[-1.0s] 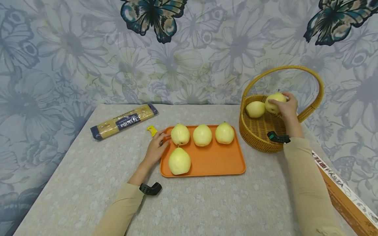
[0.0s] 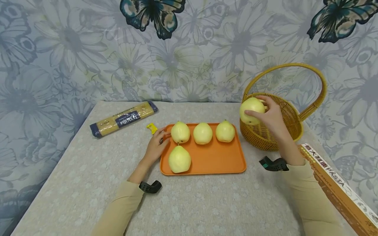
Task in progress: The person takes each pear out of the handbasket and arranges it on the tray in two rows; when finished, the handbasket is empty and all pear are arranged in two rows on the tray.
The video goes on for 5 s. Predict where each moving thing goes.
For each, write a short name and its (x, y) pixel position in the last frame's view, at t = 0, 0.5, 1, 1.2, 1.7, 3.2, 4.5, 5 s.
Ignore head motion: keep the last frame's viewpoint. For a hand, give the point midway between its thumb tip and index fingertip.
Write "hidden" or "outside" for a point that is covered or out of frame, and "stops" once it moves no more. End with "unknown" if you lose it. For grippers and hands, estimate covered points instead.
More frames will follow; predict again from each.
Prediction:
pale yellow pear: (252, 111) (222, 139) (207, 156) (205, 159) stops
right hand: (246, 103) (213, 132) (197, 150) (195, 153) (196, 153) (195, 154) (229, 111) (257, 87)

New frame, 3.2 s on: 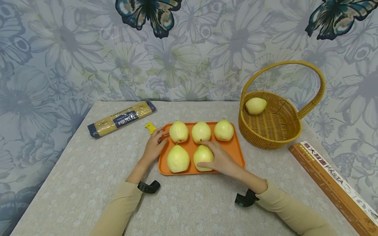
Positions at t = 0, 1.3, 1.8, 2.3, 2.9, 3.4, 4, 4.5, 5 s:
pale yellow pear: (256, 106) (256, 106) (256, 106) (256, 106) (256, 106) (255, 107) (255, 108) (259, 99) (261, 92)
right hand: (194, 153) (227, 110) (255, 85) (256, 86) (251, 95) (250, 100) (248, 103) (254, 93) (255, 86)

